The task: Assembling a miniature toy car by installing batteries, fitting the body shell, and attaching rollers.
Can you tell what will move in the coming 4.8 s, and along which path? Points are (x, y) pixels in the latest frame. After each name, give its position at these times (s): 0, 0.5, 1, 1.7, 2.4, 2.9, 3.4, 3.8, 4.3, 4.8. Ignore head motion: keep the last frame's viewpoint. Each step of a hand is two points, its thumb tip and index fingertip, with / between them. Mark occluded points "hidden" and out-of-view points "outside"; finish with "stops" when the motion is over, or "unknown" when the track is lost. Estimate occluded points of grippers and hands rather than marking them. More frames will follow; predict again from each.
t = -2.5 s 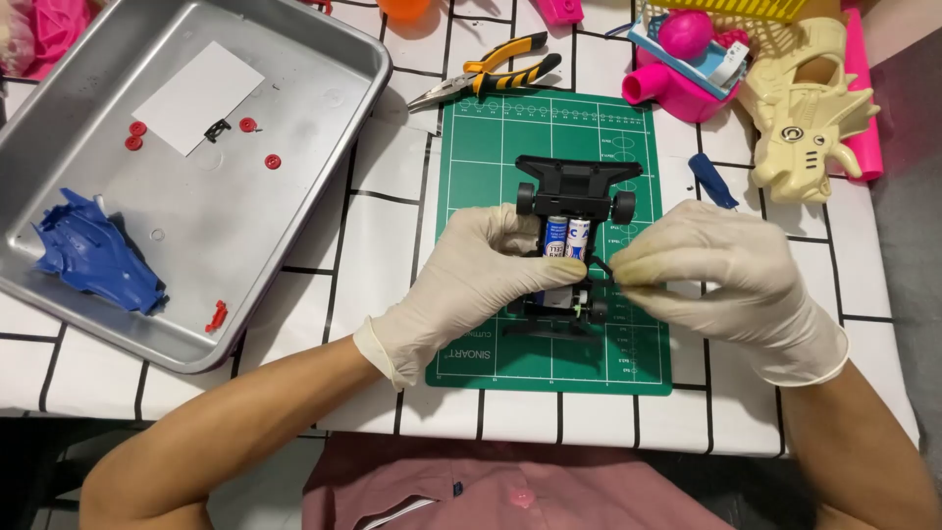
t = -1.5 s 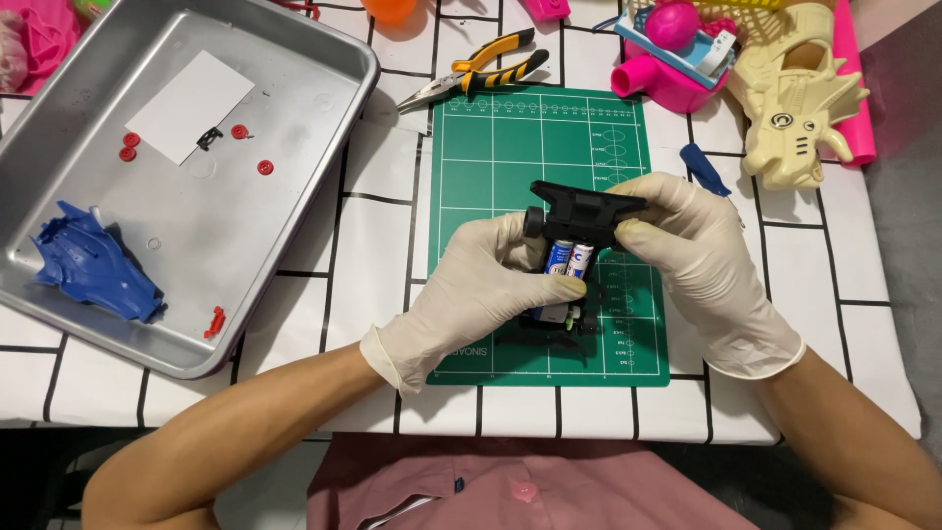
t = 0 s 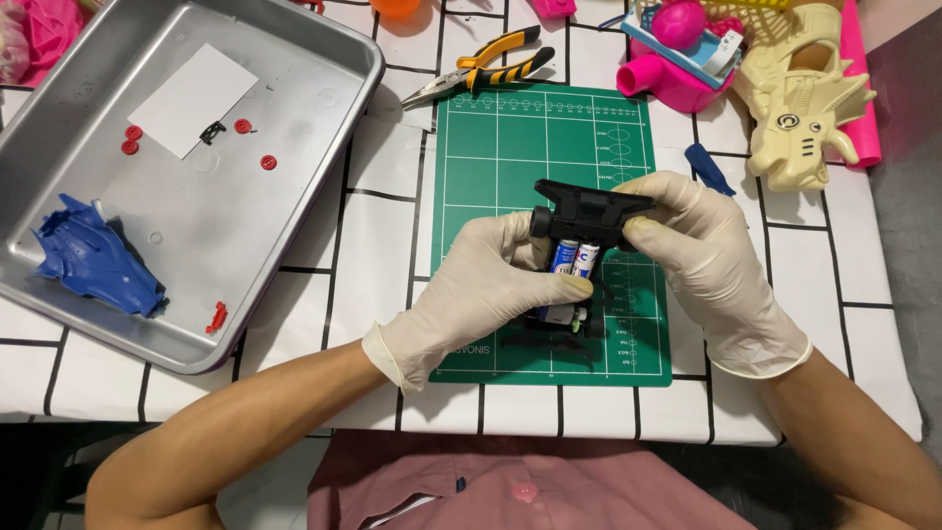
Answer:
right hand: (627, 228)/(617, 197) (627, 226)/(616, 197) (626, 227)/(619, 199) (626, 225)/(614, 199) (629, 236)/(611, 201) (635, 234)/(615, 191) stops

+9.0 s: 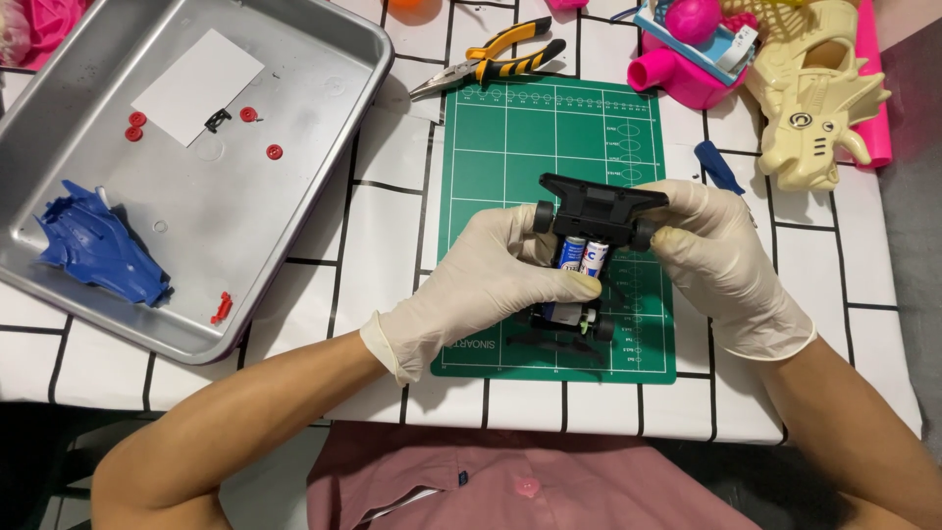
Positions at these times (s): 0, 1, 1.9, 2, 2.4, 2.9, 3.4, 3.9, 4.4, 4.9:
black toy car chassis: (583, 258) (582, 258) (591, 267) (591, 267) (579, 248) (574, 239) (574, 238) (561, 216) (551, 210) (557, 215)
blue and white AA battery: (592, 262) (591, 261) (600, 271) (600, 272) (588, 251) (584, 241) (584, 240) (571, 215) (561, 206) (571, 212)
blue and white AA battery: (570, 258) (569, 256) (579, 266) (580, 266) (567, 246) (564, 238) (564, 237) (551, 214) (542, 206) (554, 214)
left hand: (598, 293)/(575, 261) (598, 292)/(565, 266) (603, 300)/(586, 265) (604, 300)/(576, 270) (594, 280)/(581, 247) (592, 266)/(580, 233) (592, 268)/(578, 234) (578, 239)/(565, 198) (565, 199)/(553, 194) (571, 203)/(569, 198)
right hand: (657, 240)/(625, 197) (656, 237)/(630, 196) (669, 241)/(629, 203) (666, 240)/(629, 202) (667, 224)/(630, 183) (662, 222)/(627, 179) (662, 224)/(623, 188) (633, 214)/(615, 157) (604, 220)/(605, 202) (573, 232)/(580, 204)

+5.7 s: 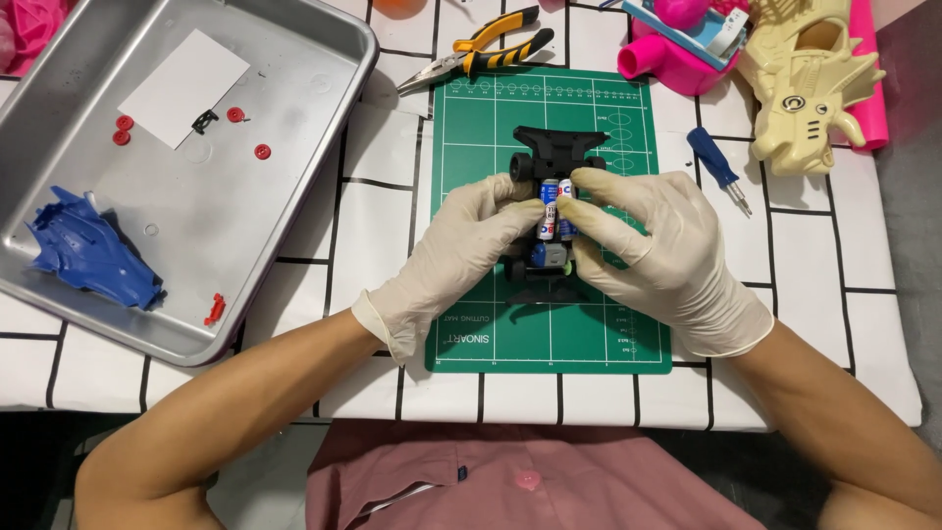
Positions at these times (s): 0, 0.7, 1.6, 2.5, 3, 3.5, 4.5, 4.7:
black toy car chassis: (552, 212) (551, 211) (562, 231) (564, 235) (564, 232) (563, 222) (550, 220) (551, 217)
blue and white AA battery: (567, 209) (609, 206) hidden hidden hidden (664, 246) hidden hidden
blue and white AA battery: (548, 211) (545, 209) (558, 231) (560, 234) (567, 217) (584, 224) hidden hidden
left hand: (571, 198)/(570, 193) (557, 198)/(553, 192) (556, 224)/(564, 214) (558, 225)/(535, 238) (552, 221)/(542, 231) (552, 213)/(546, 224) (533, 206)/(544, 192) (538, 204)/(548, 205)
right hand: (581, 217)/(559, 201) (607, 210)/(586, 189) (558, 243)/(565, 191) (551, 247)/(564, 197) (575, 235)/(551, 213) (595, 248)/(586, 224) (281, 95)/(293, 63) (305, 104)/(303, 77)

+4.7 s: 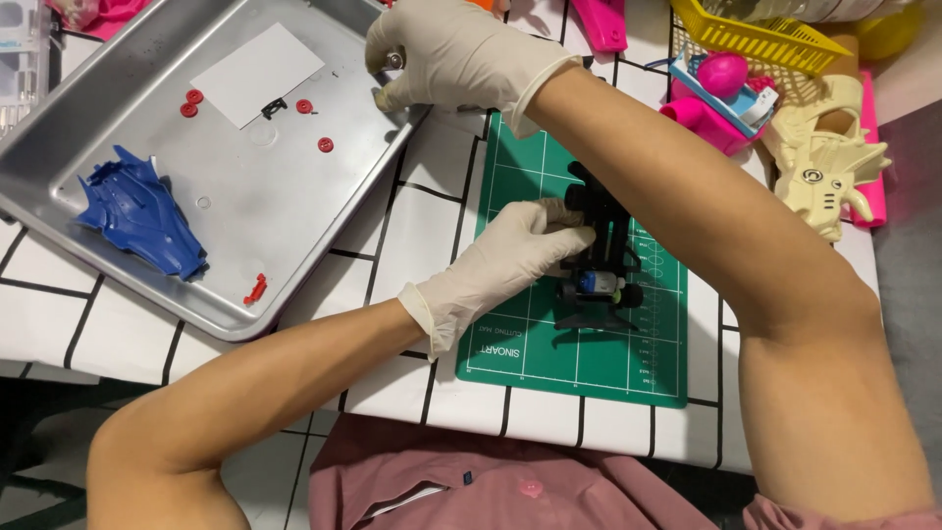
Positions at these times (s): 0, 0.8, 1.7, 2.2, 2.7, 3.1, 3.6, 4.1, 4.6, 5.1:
black toy car chassis: (603, 244) (595, 197) (575, 192) (604, 223) (612, 244) (608, 245) (609, 245) (605, 248) (612, 248) (602, 251)
small black plastic clip: hidden (516, 299) (604, 340) (651, 242) (620, 241) (611, 242) (607, 242) (606, 243) hidden hidden
left hand: (596, 231)/(598, 233) (577, 192)/(570, 189) (558, 175)/(566, 180) (585, 246)/(603, 208) (597, 259)/(618, 224) (592, 262)/(620, 227) (591, 263)/(620, 224) (587, 266)/(610, 226) (625, 248)/(627, 224) (606, 243)/(615, 237)
right hand: (381, 108)/(381, 84) (553, 325)/(531, 324) (644, 336)/(625, 351) (661, 248)/(673, 237) (633, 249)/(636, 242) (625, 244)/(625, 243) (628, 243)/(622, 241) (624, 246)/(619, 242) (623, 250)/(625, 236) (624, 253)/(640, 237)

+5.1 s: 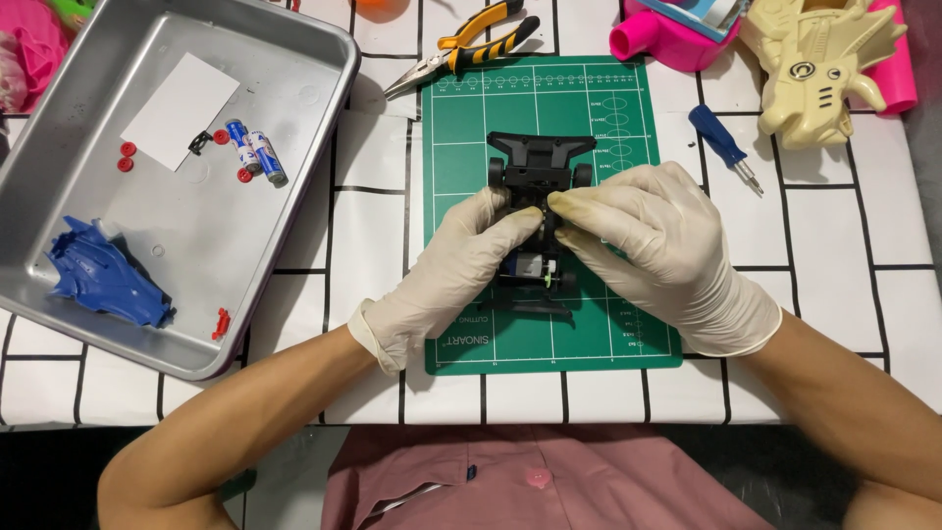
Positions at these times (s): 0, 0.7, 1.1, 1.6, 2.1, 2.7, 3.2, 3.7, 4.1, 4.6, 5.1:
black toy car chassis: (536, 219) (535, 221) (540, 221) (539, 221) (538, 221) (538, 222) (541, 223) (542, 243) (540, 247) (537, 251) (532, 251)
left hand: (538, 211)/(556, 198) (537, 212)/(553, 197) (525, 219)/(535, 229) (529, 214)/(550, 220) (529, 211)/(555, 209) (525, 208)/(550, 213) (530, 208)/(565, 189) (522, 235)/(522, 234) (520, 244)/(506, 243) (529, 221)/(520, 222) (61, 205)/(93, 167)
right hand: (558, 217)/(562, 199) (559, 215)/(564, 196) (561, 206)/(562, 193) (568, 208)/(550, 192) (564, 212)/(542, 189) (554, 221)/(545, 183) (568, 205)/(547, 189) (563, 209)/(538, 195) (551, 216)/(539, 195) (568, 215)/(556, 196) (578, 206)/(564, 197)

